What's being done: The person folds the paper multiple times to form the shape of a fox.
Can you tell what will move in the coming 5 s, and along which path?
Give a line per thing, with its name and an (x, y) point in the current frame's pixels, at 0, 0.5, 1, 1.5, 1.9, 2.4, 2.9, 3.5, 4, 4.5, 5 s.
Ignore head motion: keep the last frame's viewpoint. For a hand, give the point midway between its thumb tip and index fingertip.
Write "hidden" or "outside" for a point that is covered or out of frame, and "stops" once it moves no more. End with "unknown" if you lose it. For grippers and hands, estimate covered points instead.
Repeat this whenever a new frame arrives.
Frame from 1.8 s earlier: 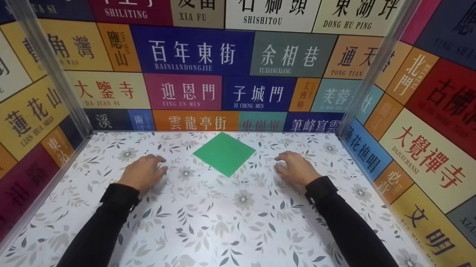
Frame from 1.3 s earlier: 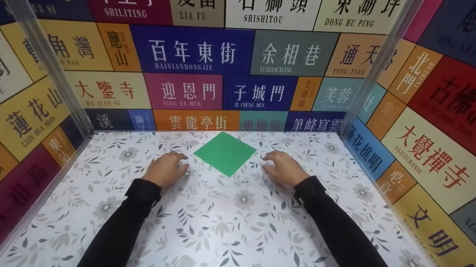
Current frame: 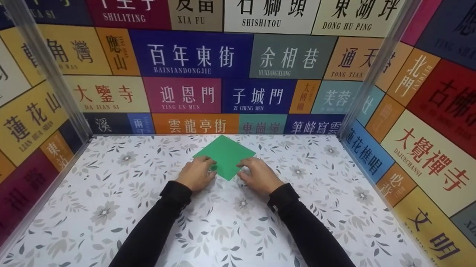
green origami paper: (225, 156) (224, 157) (224, 161) (225, 167) (225, 172) (225, 178) (226, 185) (228, 189) (227, 190) (228, 193) (226, 197)
left hand: (221, 165) (222, 168) (223, 175) (223, 181) (224, 187) (225, 195) (229, 202) (229, 204) (230, 206) (227, 202) (222, 202)
right hand: (242, 167) (242, 168) (244, 171) (245, 172) (245, 175) (246, 179) (244, 183) (246, 189) (246, 192) (245, 194) (244, 197)

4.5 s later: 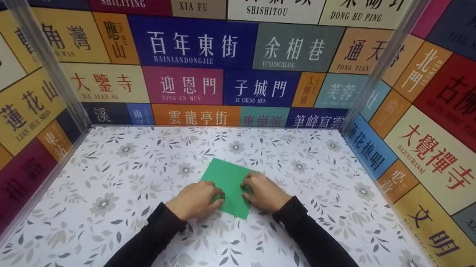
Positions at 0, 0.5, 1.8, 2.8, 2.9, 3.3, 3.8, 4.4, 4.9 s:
left hand: (228, 196) (223, 195) (224, 193) (219, 168) (219, 167) (219, 168) (218, 165) (217, 165) (220, 162)

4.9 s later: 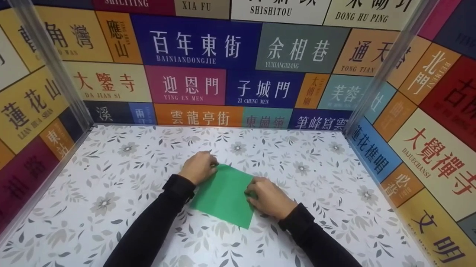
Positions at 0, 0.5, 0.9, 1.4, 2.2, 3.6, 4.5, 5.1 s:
green origami paper: (225, 194) (226, 194) (226, 194) (226, 194) (230, 191) (238, 196) (238, 195) (236, 192)
left hand: (222, 163) (221, 162) (220, 158) (223, 160) (229, 162) (238, 190) (236, 198) (234, 193)

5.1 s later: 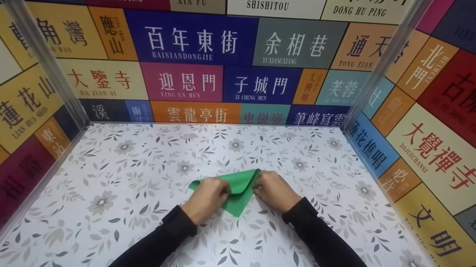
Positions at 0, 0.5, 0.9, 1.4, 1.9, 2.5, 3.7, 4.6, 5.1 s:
left hand: (232, 190) (233, 186) (234, 191) (237, 199) (237, 200) (236, 200) (239, 205) (238, 199) (238, 197)
right hand: (258, 187) (258, 187) (259, 187) (262, 187) (259, 186) (266, 187) (247, 184) stops

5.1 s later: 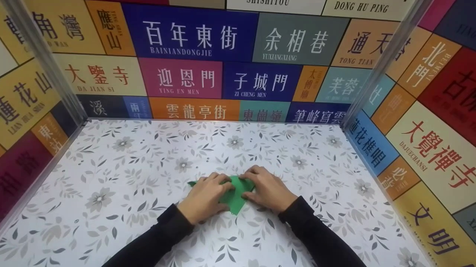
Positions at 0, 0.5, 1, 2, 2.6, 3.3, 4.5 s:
right hand: (245, 183) (245, 193) (243, 199) stops

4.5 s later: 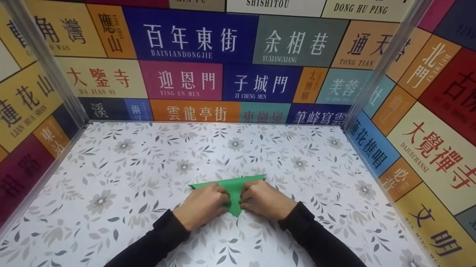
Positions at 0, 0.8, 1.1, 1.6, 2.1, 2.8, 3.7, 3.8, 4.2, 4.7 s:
right hand: (245, 202) (246, 201) (246, 198) (249, 181) (240, 175) (234, 177) (234, 174) stops

